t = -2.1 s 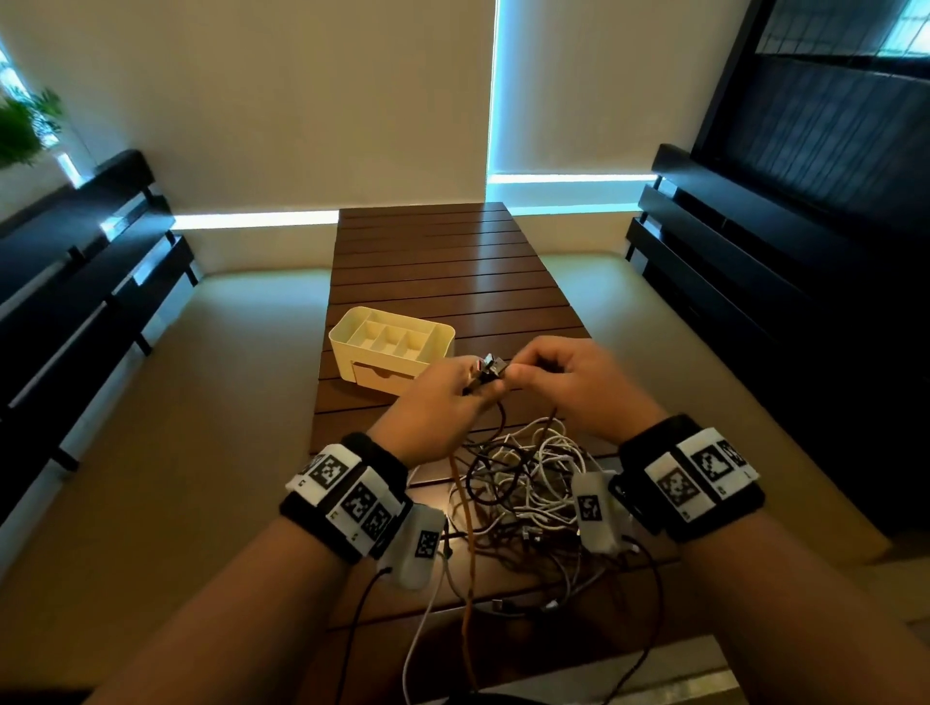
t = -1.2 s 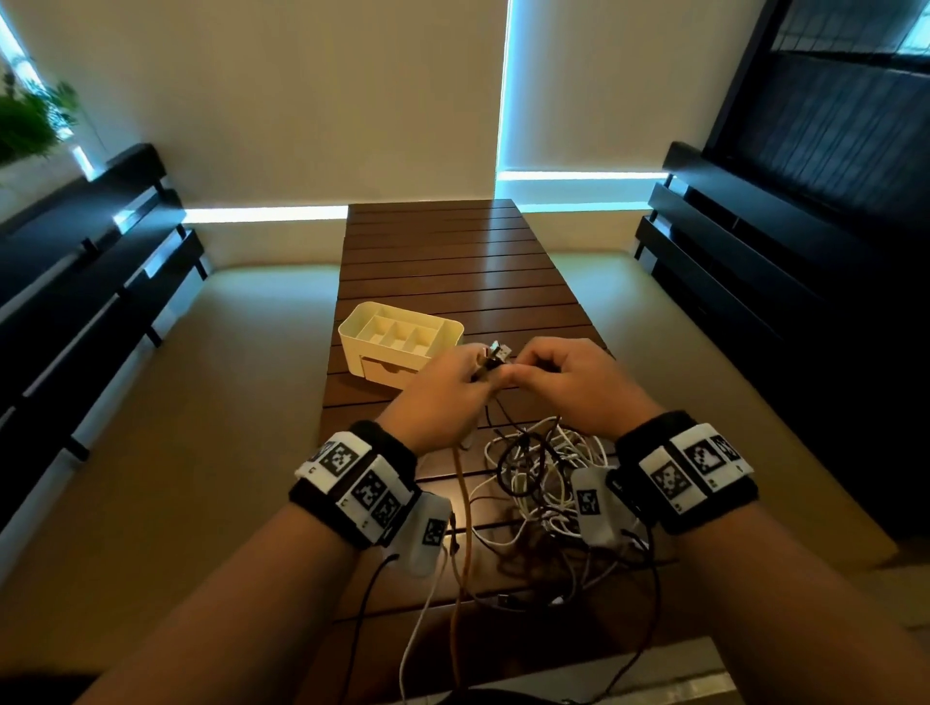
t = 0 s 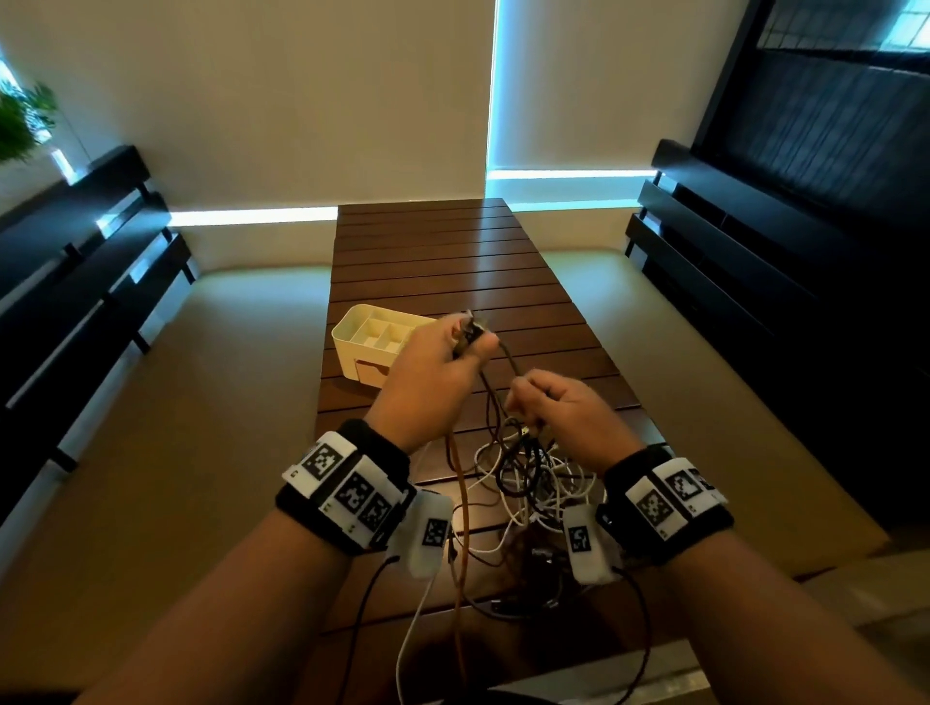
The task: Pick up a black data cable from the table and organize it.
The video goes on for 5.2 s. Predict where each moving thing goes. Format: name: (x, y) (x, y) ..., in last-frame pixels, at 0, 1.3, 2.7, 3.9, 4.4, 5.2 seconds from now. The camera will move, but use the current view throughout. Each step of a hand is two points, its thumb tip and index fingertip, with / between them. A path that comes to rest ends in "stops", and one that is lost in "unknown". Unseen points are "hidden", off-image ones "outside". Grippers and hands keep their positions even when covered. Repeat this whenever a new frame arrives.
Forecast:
bundle of data cables: (453, 371) (404, 377) (448, 365) (459, 398) (424, 399) (392, 415)
black data cable: (513, 371) (513, 350) (510, 344) (538, 388) (477, 448) (396, 494)
left hand: (494, 332)/(483, 361) (434, 342)/(436, 363) (487, 326)/(480, 351) (506, 381)/(480, 405) (472, 372)/(473, 391) (414, 361)/(433, 367)
right hand: (515, 382)/(509, 413) (538, 349)/(533, 371) (521, 342)/(508, 365) (547, 393)/(528, 414) (488, 457)/(490, 473) (383, 491)/(379, 508)

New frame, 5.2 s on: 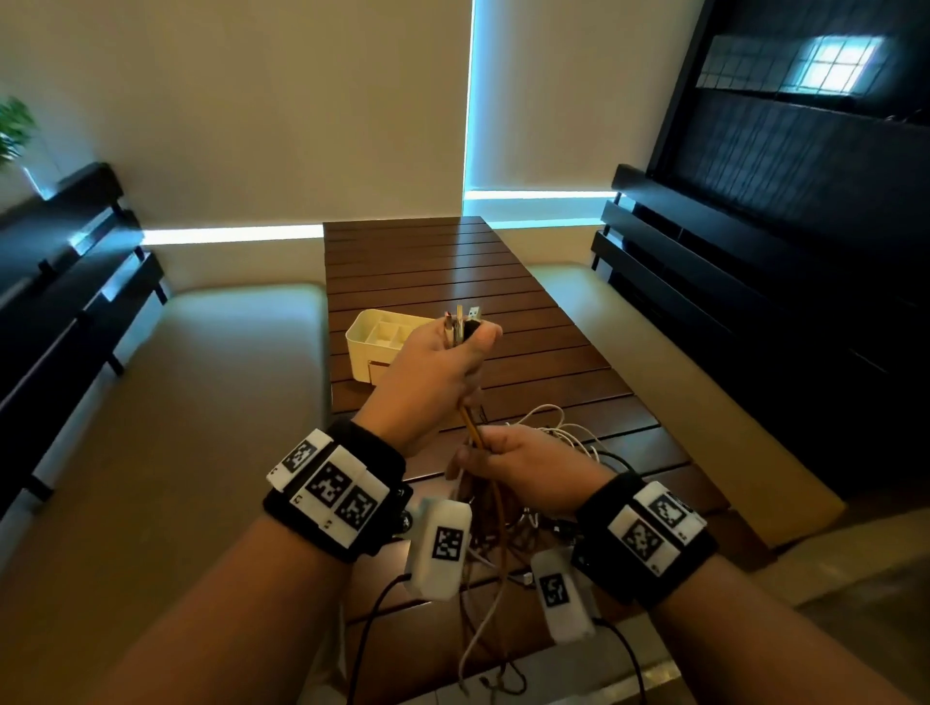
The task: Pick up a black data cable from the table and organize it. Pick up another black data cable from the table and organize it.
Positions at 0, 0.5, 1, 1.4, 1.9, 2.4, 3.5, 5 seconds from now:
bundle of data cables: (462, 381) (444, 401) (470, 396) (485, 391) (533, 381) (544, 374) (550, 364) (524, 340)
black data cable: (471, 451) (438, 478) hidden hidden hidden hidden hidden hidden
black data cable: hidden (527, 559) (532, 542) (535, 530) (585, 389) (621, 338) (578, 382) (552, 395)
left hand: (487, 328)/(495, 338) (449, 348)/(468, 361) (479, 344)/(493, 360) (494, 341)/(507, 351) (538, 331)/(553, 336) (547, 319)/(560, 332) (546, 320)/(560, 318) (509, 270)/(531, 273)
right hand: (456, 450)/(450, 470) (543, 561)/(529, 550) (536, 569)/(532, 556) (546, 536)/(546, 533) (587, 356)/(589, 345) (658, 254)/(652, 245) (565, 326)/(557, 317) (551, 414)/(549, 433)

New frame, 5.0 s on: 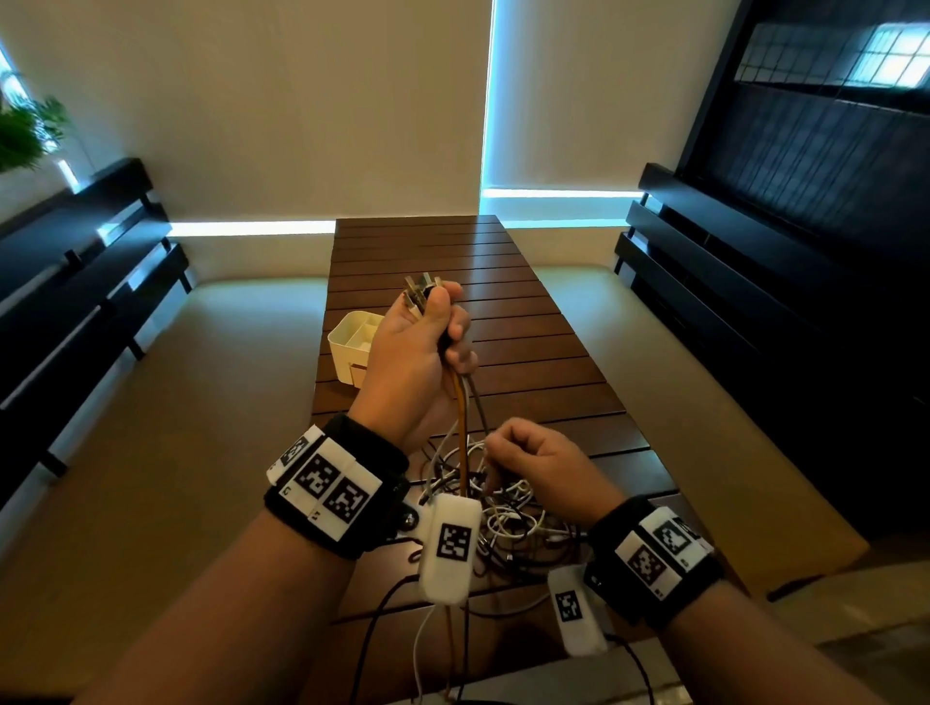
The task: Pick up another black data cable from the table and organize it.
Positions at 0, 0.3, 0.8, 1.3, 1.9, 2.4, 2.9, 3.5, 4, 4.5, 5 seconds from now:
bundle of data cables: (450, 363) (457, 381) (465, 365) (417, 374) (457, 370) (424, 368) (469, 378) (400, 362) (445, 343) (447, 347) (408, 354)
black data cable: (482, 422) (516, 389) (532, 360) (511, 346) (526, 369) (511, 351) (547, 357) (515, 365) (511, 354) (507, 341) (515, 333)
left hand: (437, 289)/(460, 292) (496, 343)/(500, 348) (509, 334)/(497, 356) (450, 336)/(447, 347) (506, 342)/(486, 370) (457, 322)/(457, 330) (514, 356)/(505, 377) (430, 324)/(430, 345) (483, 293)/(464, 331) (486, 320)/(484, 331) (443, 319)/(437, 345)
right hand: (489, 439)/(486, 459) (530, 388)/(532, 403) (534, 377)/(521, 397) (532, 366)/(529, 383) (520, 372)/(510, 386) (525, 367)/(523, 382) (519, 355)/(517, 365) (537, 360)/(536, 381) (523, 373)/(511, 396) (517, 330)/(514, 351) (540, 375)/(530, 399)

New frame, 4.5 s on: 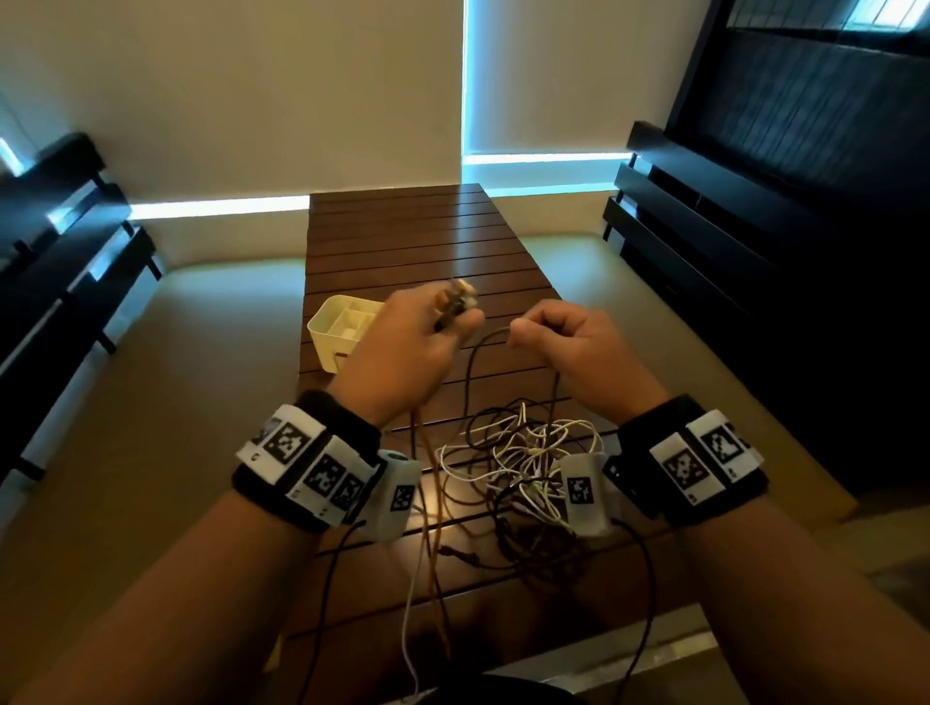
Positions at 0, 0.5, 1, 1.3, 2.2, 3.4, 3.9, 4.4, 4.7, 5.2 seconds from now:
bundle of data cables: (436, 342) (393, 350) (445, 357) (393, 320) (471, 446) (471, 456) (486, 448) (493, 441) (490, 436) (504, 426)
black data cable: (501, 331) (510, 321) (506, 330) (510, 334) (479, 552) hidden hidden hidden hidden hidden
thick black cable with gold plugs: hidden hidden hidden hidden (546, 596) (568, 560) (572, 524) (583, 542) (572, 534) (582, 496)
left hand: (478, 310)/(476, 321) (430, 310)/(424, 339) (494, 327)/(482, 351) (428, 264)/(415, 299) (524, 441)/(495, 457) (502, 407)/(506, 437) (521, 400)/(521, 430) (527, 393)/(529, 422) (523, 389)/(525, 418) (539, 378)/(540, 404)
right hand: (512, 319)/(509, 342) (538, 365)/(528, 392) (509, 312)/(507, 333) (538, 368)/(522, 398) (589, 438)/(575, 429) (583, 528)/(593, 526) (570, 494)/(572, 488) (585, 518)/(575, 517) (563, 525)/(560, 510) (583, 472)/(586, 479)

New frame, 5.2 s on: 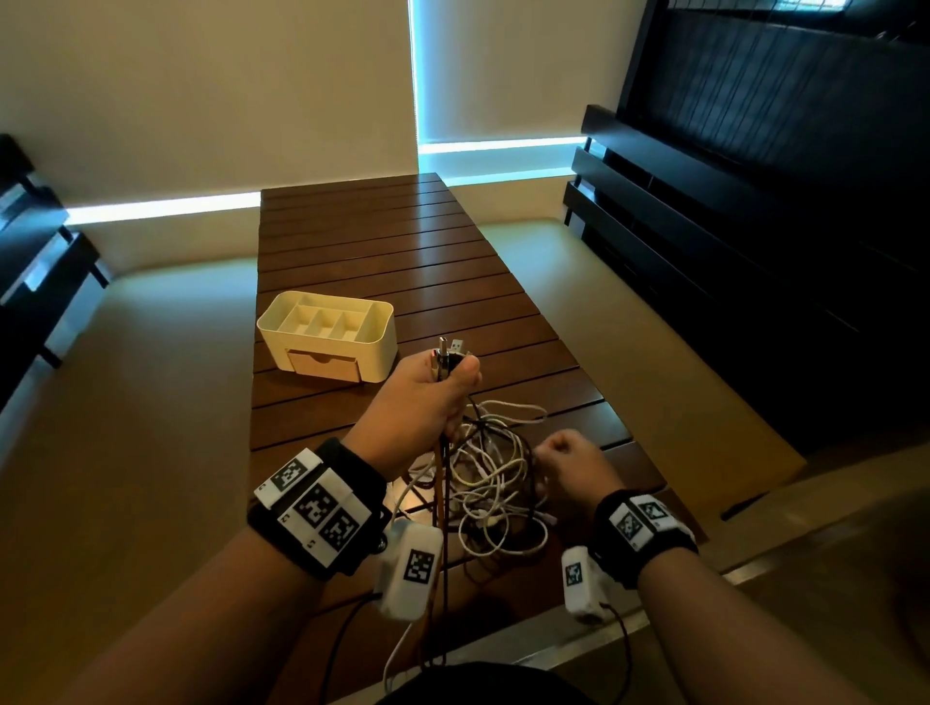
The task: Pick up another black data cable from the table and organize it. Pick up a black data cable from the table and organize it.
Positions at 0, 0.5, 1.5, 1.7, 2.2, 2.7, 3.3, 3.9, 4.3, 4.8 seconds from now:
bundle of data cables: (443, 407) (453, 388) (473, 383) (472, 383) (454, 381) (458, 389) (456, 384) (425, 375) (416, 367) (417, 354)
thick black cable with gold plugs: (535, 472) (509, 387) (497, 391) (491, 397) (474, 415) (478, 416) (479, 401) (446, 415) (436, 416) (445, 412)
left hand: (474, 357)/(478, 383) (479, 336)/(479, 351) (481, 336)/(497, 336) (478, 338)/(494, 343) (450, 331)/(469, 326) (453, 337)/(484, 333) (460, 334)/(480, 336) (418, 314)/(447, 336) (403, 294)/(431, 313) (421, 295)/(440, 293)
right hand: (537, 450)/(541, 456) (520, 338)/(522, 328) (489, 334)/(501, 343) (482, 337)/(494, 347) (460, 377)/(463, 365) (464, 369)/(454, 359) (475, 335)/(492, 334) (472, 342)/(479, 324) (426, 423)/(429, 413) (461, 406)/(451, 372)

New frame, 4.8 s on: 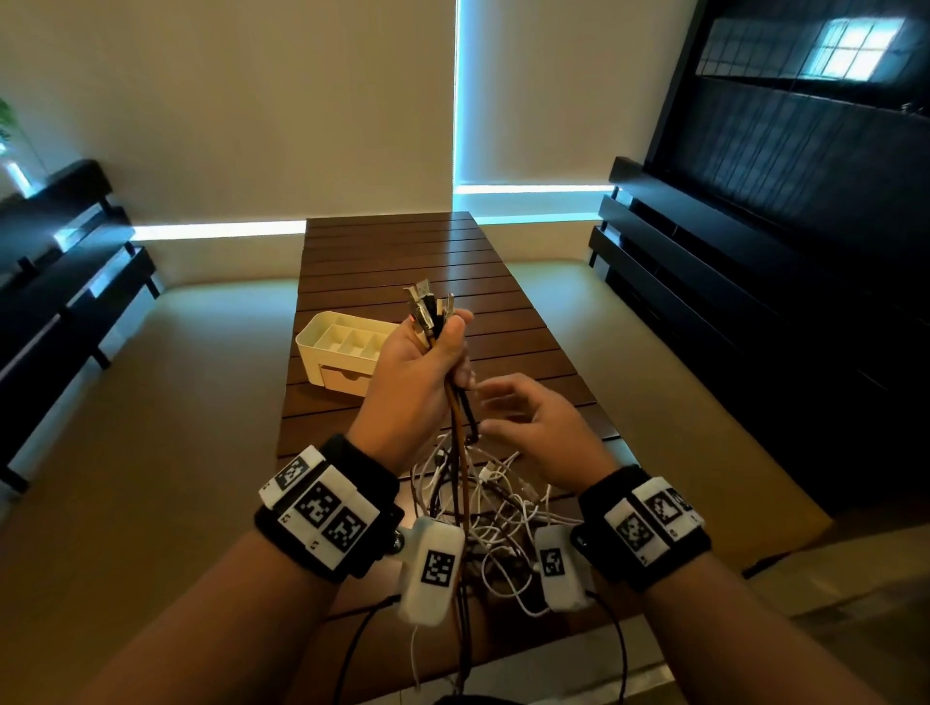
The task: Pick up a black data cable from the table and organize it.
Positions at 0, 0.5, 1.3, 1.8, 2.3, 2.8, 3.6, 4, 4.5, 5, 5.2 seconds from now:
bundle of data cables: (448, 371) (436, 373) (426, 364) (411, 353) (417, 355) (415, 375) (428, 380) (395, 376) (430, 372) (362, 372) (396, 366)
thick black cable with gold plugs: (471, 422) (462, 428) (461, 431) (451, 412) (461, 410) (487, 388) (497, 403) (487, 354) (512, 362) (475, 358) (461, 393)
left hand: (456, 319)/(471, 319) (434, 310)/(456, 322) (421, 300)/(446, 308) (398, 282)/(428, 293) (399, 289)/(437, 305) (457, 349)/(452, 362) (473, 383)/(461, 392) (431, 353)/(425, 367) (480, 350)/(463, 376) (400, 344)/(401, 361) (434, 342)/(435, 353)
right hand: (481, 424)/(475, 392) (488, 459)/(481, 457) (461, 468)/(455, 454) (471, 476)/(467, 449) (444, 383)/(437, 366) (479, 380)/(476, 381) (485, 374)/(483, 367) (506, 365)/(500, 371) (479, 346)/(476, 349) (502, 366)/(503, 378) (471, 391)/(473, 398)

